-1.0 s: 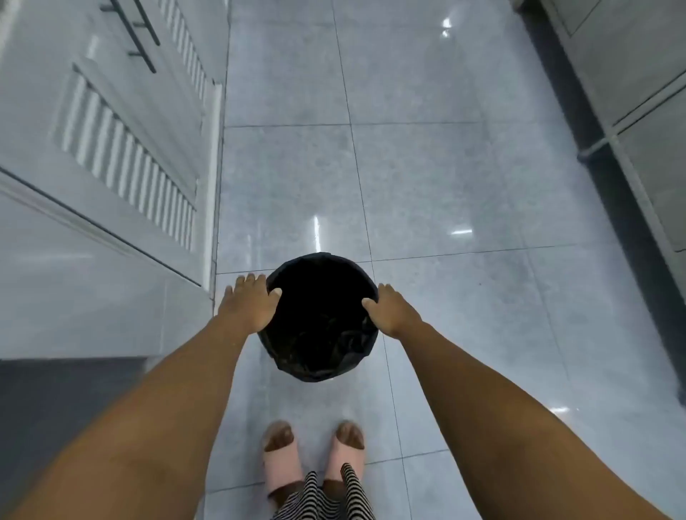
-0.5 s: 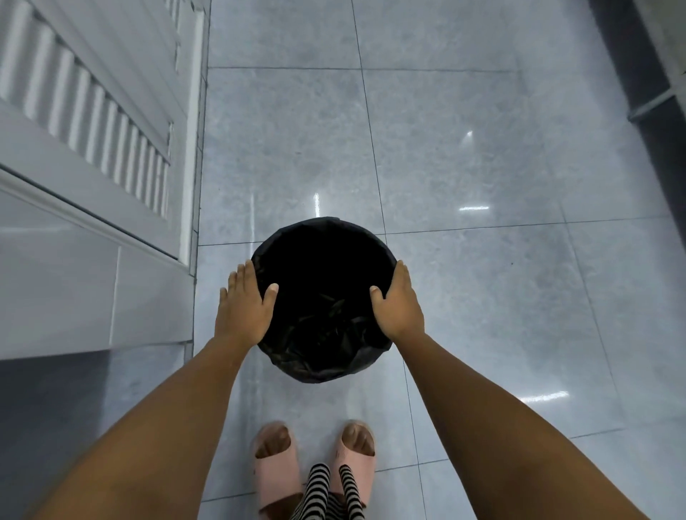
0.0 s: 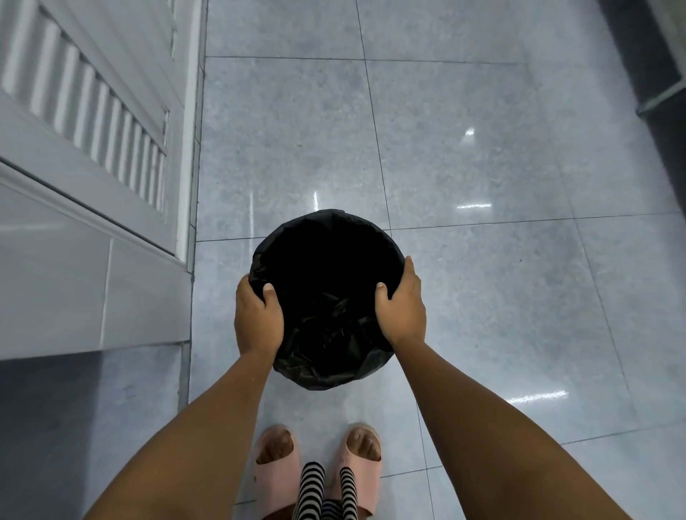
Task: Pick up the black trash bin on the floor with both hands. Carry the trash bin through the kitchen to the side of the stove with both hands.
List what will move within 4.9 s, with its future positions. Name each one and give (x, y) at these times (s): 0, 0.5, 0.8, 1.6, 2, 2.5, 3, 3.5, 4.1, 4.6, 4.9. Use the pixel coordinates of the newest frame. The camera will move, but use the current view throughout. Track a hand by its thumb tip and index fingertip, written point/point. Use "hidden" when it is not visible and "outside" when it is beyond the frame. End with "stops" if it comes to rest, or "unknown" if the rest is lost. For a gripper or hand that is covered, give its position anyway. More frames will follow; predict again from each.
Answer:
black trash bin with liner: (328, 299) (330, 293) (370, 247) hidden hidden hidden hidden outside outside outside outside
left hand: (265, 283)/(251, 274) (250, 261)/(237, 254) (194, 167)/(184, 175) unknown
right hand: (383, 282)/(410, 257) (399, 261)/(430, 236) (494, 191)/(534, 153) unknown

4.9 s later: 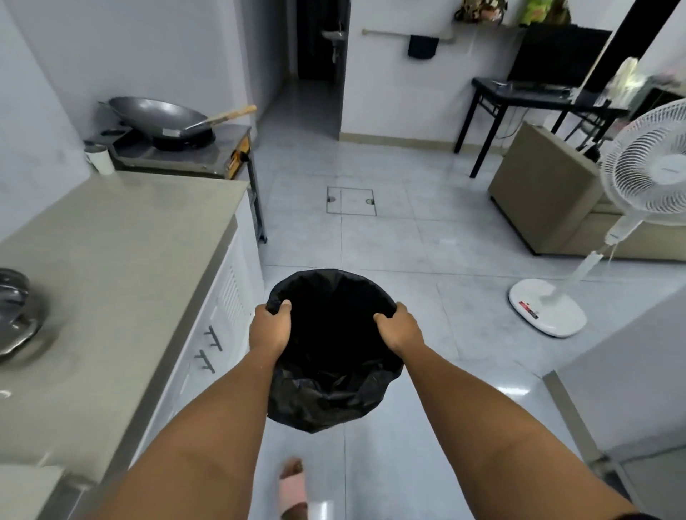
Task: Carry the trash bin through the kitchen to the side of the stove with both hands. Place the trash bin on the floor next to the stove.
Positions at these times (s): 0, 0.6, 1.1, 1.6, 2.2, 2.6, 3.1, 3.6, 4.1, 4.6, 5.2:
black trash bin with liner: (333, 348) (333, 235) (352, 181) (338, 150) (332, 127) (320, 116) (288, 112) (269, 121) (263, 167) (261, 179) (262, 187)
left hand: (285, 295)/(273, 303) (305, 195)/(296, 205) (327, 156)/(319, 166) (317, 125)/(311, 136) (311, 109)/(305, 119) (299, 103)/(294, 113) (268, 101)/(265, 112) (251, 115)/(248, 125) (250, 167)/(247, 176) (251, 181)/(247, 189) (264, 190)/(257, 197)
right hand: (377, 309)/(390, 304) (365, 213)/(374, 217) (375, 165)/(385, 168) (357, 136)/(365, 139) (345, 114)/(350, 117) (327, 102)/(329, 103) (293, 101)/(293, 102) (268, 110)/(265, 111) (259, 157)/(256, 156) (260, 171)/(256, 168) (269, 184)/(265, 179)

